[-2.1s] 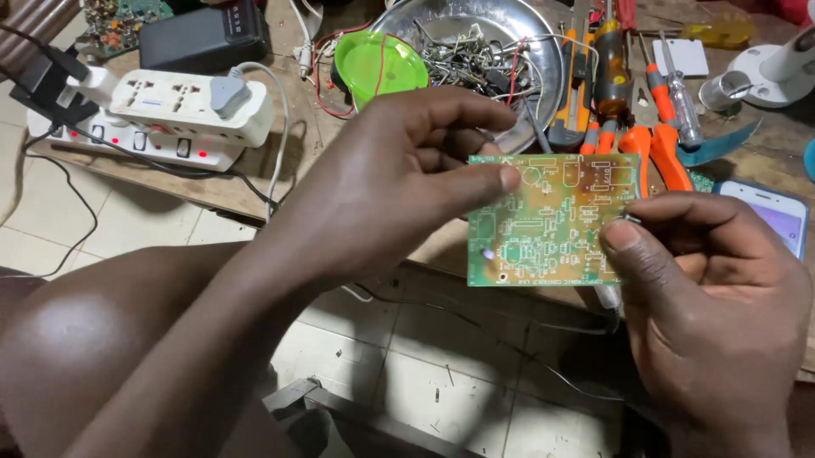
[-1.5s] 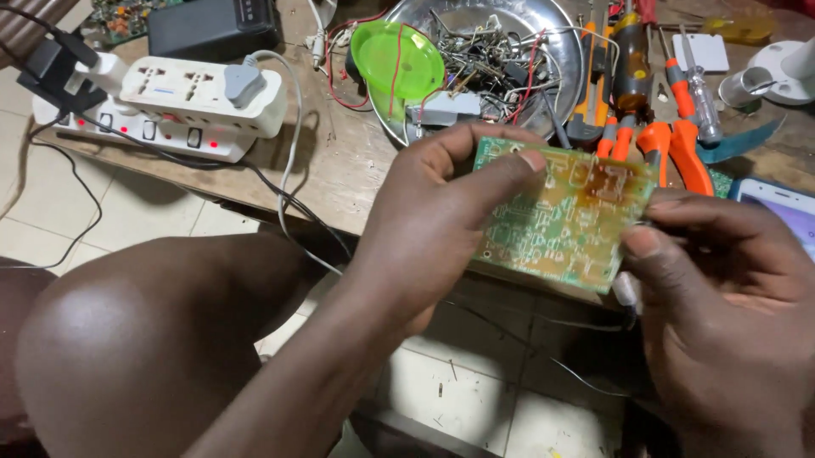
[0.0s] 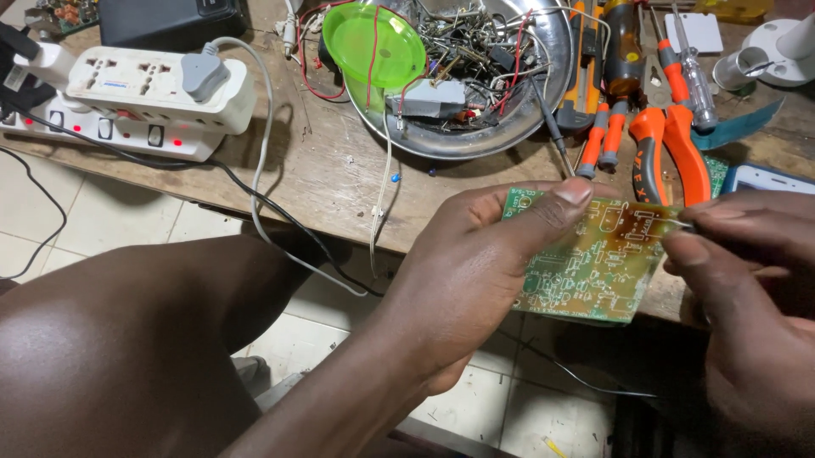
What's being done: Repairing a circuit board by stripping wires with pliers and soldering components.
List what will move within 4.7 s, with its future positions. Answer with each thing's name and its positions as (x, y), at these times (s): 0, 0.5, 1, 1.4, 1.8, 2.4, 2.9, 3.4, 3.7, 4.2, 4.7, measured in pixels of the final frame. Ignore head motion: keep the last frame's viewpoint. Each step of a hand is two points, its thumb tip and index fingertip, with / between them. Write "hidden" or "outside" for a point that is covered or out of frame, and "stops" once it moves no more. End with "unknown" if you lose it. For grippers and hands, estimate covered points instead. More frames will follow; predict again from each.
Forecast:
green circuit board with brown stain: (588, 256) (580, 252) (582, 254) (581, 254) (598, 237) (593, 229) (589, 232) (607, 233) (634, 212) (651, 192) (653, 188)
small black component with bent leads: (688, 226) (652, 217) (646, 219) (643, 222) (647, 233) (632, 223) (630, 229) (629, 240) (667, 251) hidden hidden
left hand: (584, 184)/(623, 195) (593, 195)/(616, 210) (591, 201)/(615, 202) (604, 210)/(627, 208) (597, 252)/(617, 220) (610, 229)/(598, 220) (595, 233)/(607, 214) (595, 243)/(604, 220) (644, 262)/(644, 255) (687, 265)/(708, 278) (695, 270)/(701, 277)
right hand: (679, 239)/(707, 220) (652, 223)/(671, 206) (645, 222)/(670, 217) (642, 226)/(668, 220) (637, 236)/(668, 217) (639, 232)/(674, 225) (649, 238)/(684, 220) (652, 255)/(676, 235) (694, 256)/(718, 228) (738, 276)/(761, 269) (738, 287)/(755, 264)

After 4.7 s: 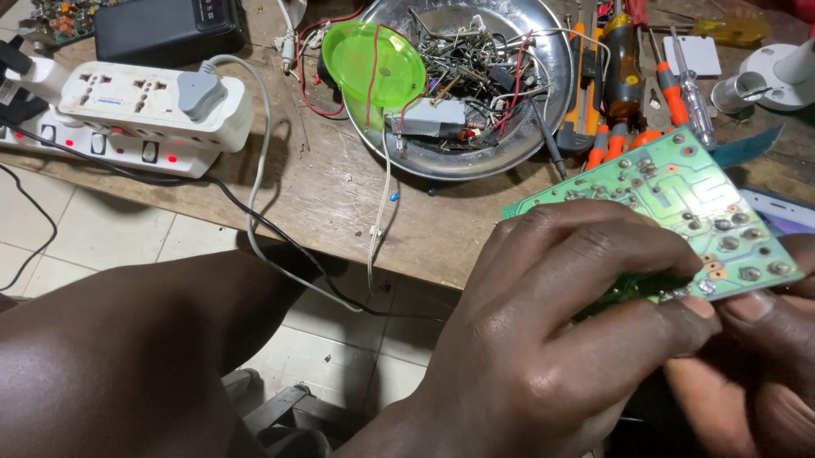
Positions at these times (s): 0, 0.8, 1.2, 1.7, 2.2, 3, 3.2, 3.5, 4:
green circuit board with brown stain: (652, 219) (650, 244) (650, 242) (637, 248) (610, 246) (607, 284) (592, 275) (500, 257) (508, 252)
small black component with bent leads: hidden (642, 269) (641, 278) (635, 262) (621, 269) (619, 264) (614, 262) (597, 266) (578, 272)
left hand: (696, 309)/(702, 316) (633, 280)/(641, 226) (616, 276)/(652, 243) (609, 268)/(621, 266) (554, 253)/(603, 232) (604, 252)/(623, 251) (583, 253)/(602, 239) (477, 215)/(509, 206) (455, 219)/(495, 198)
right hand: (738, 320)/(754, 295) (674, 272)/(723, 268) (666, 270)/(703, 252) (658, 274)/(665, 253) (635, 278)/(655, 251) (611, 280)/(642, 257) (609, 276)/(638, 254) (600, 274)/(610, 252) (579, 290)/(578, 268)

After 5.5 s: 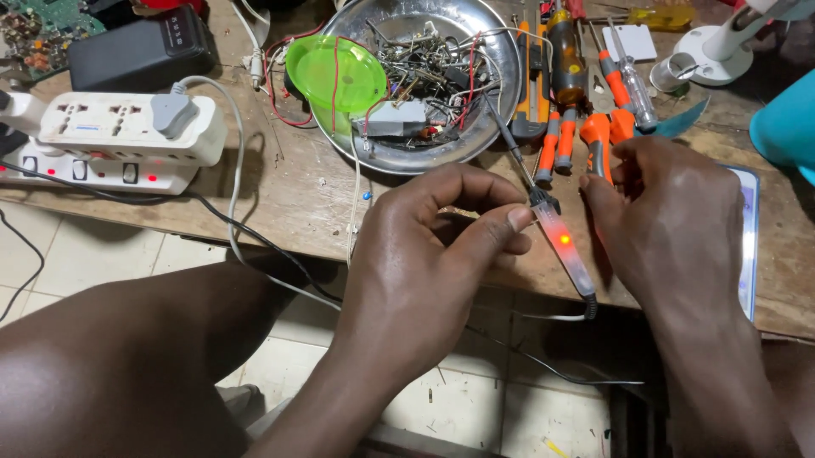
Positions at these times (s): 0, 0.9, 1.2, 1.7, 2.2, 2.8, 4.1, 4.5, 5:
small black component with bent leads: (530, 210) (484, 164) (455, 138) (470, 144) (495, 161) (507, 171) (497, 168) (490, 166) (498, 176)
orange-handled pliers: (609, 127) (681, 103) (580, 190) (573, 210) (564, 202) (562, 204) (577, 212) (519, 263) (533, 270)
left hand: (524, 206)/(524, 210) (481, 176)/(486, 149) (442, 145)/(450, 113) (460, 157)/(465, 127) (476, 172)/(482, 150) (489, 188)/(492, 160) (479, 182)/(497, 154) (474, 174)/(490, 146) (475, 178)/(503, 154)
right hand: (590, 178)/(619, 163) (724, 217)/(701, 208) (601, 303)/(547, 232) (577, 254)/(565, 225) (559, 248)/(590, 212) (568, 256)/(586, 212) (589, 243)/(574, 234) (576, 299)/(493, 292) (597, 275)/(502, 323)

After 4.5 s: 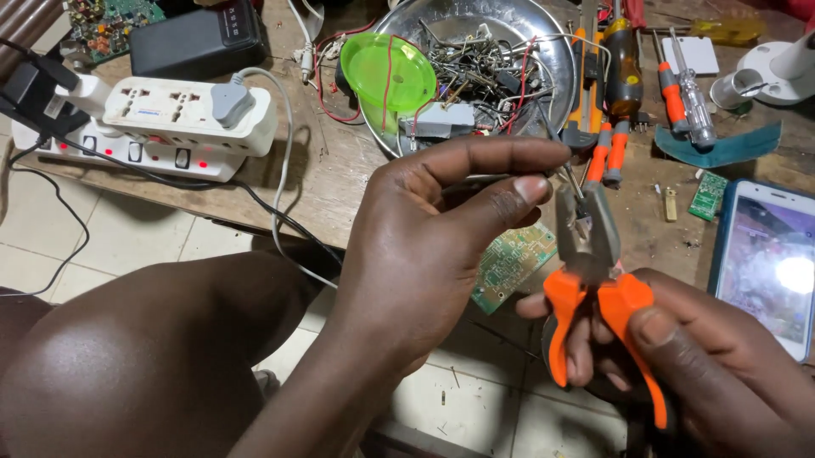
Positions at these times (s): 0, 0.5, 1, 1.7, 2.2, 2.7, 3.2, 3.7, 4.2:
small black component with bent leads: (560, 176) (572, 187) (569, 189) (565, 186) (544, 166) (540, 166) (558, 175) (577, 180) (581, 188)
orange-handled pliers: (592, 276) (604, 285) (606, 284) (607, 278) (611, 278) (632, 268) (630, 280) (623, 272) (727, 190)
left hand: (543, 182)/(561, 156) (547, 187)/(578, 165) (545, 195)/(574, 171) (549, 190)/(575, 172) (539, 181)/(543, 153) (534, 177)/(535, 154) (550, 190)/(552, 156) (568, 195)/(572, 167) (572, 198)/(579, 178)
right hand: (638, 316)/(539, 301) (661, 294)/(545, 333) (664, 293)/(563, 337) (665, 279)/(553, 326) (665, 275)/(552, 319) (686, 278)/(606, 324) (692, 285)/(567, 314) (677, 286)/(629, 340) (704, 197)/(694, 228)

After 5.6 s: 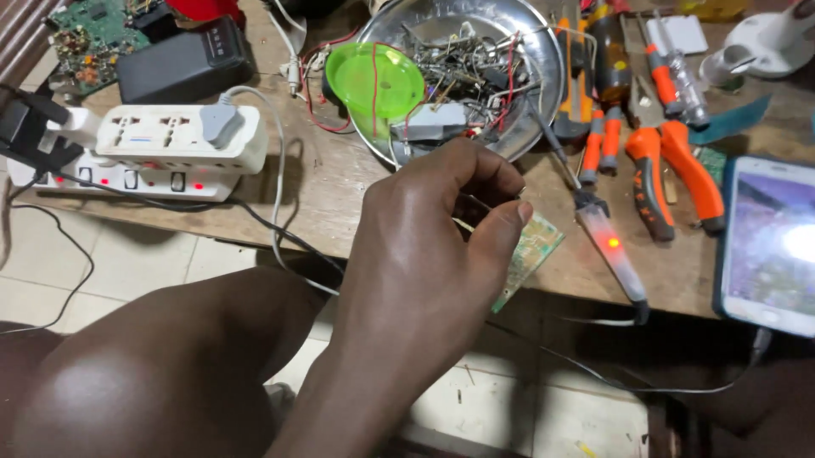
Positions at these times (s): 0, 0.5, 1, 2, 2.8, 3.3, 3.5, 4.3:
green circuit board with brown stain: (522, 252) (522, 252) (516, 244) (508, 234) (574, 221) (579, 216) (568, 202) (549, 197)
small black component with bent leads: (522, 195) (527, 217) (584, 256) (591, 240) (638, 232) (684, 220) (686, 216) (666, 217)
left hand: (514, 205)/(516, 201) (517, 227)/(519, 224) (575, 257)/(559, 265) (526, 280)/(470, 210) (607, 277)/(517, 155) (546, 214)/(538, 176) (540, 215)/(529, 173) (565, 239)/(512, 169)

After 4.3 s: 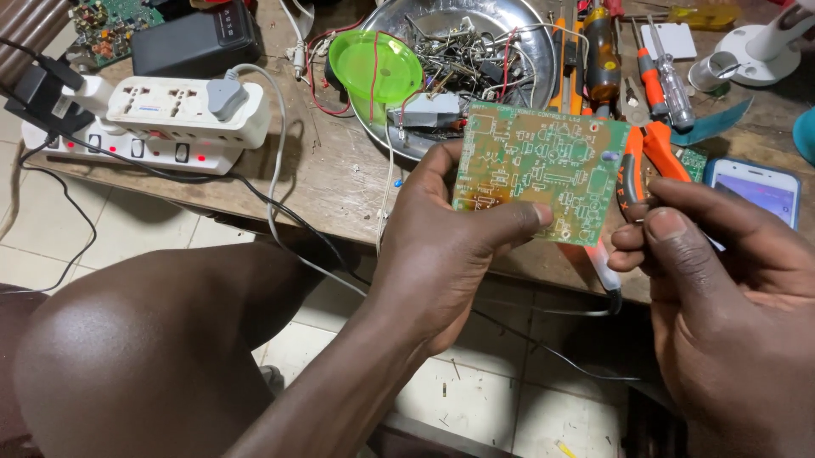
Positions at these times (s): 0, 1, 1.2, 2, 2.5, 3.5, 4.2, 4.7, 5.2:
green circuit board with brown stain: (537, 174) (522, 184) (526, 187) (543, 192) (543, 194) (531, 170) (580, 188) (551, 180) (553, 170)
small black component with bent leads: (649, 204) (624, 208) (624, 209) (635, 208) (633, 209) (611, 218) (658, 202) (626, 213) (606, 220)
left hand: (549, 213)/(506, 150) (530, 199)/(505, 180) (507, 139)/(526, 118) (445, 115)/(529, 117) (443, 118)/(539, 122) (441, 120)/(504, 103) (539, 231)/(537, 156) (519, 218)/(521, 155) (521, 212)/(521, 146)
right hand: (663, 213)/(659, 186) (632, 218)/(639, 188) (628, 218)/(638, 188) (635, 216)/(649, 190) (634, 214)/(656, 196) (616, 226)/(632, 207) (660, 217)/(679, 193) (627, 222)/(640, 209) (611, 227)/(625, 207)

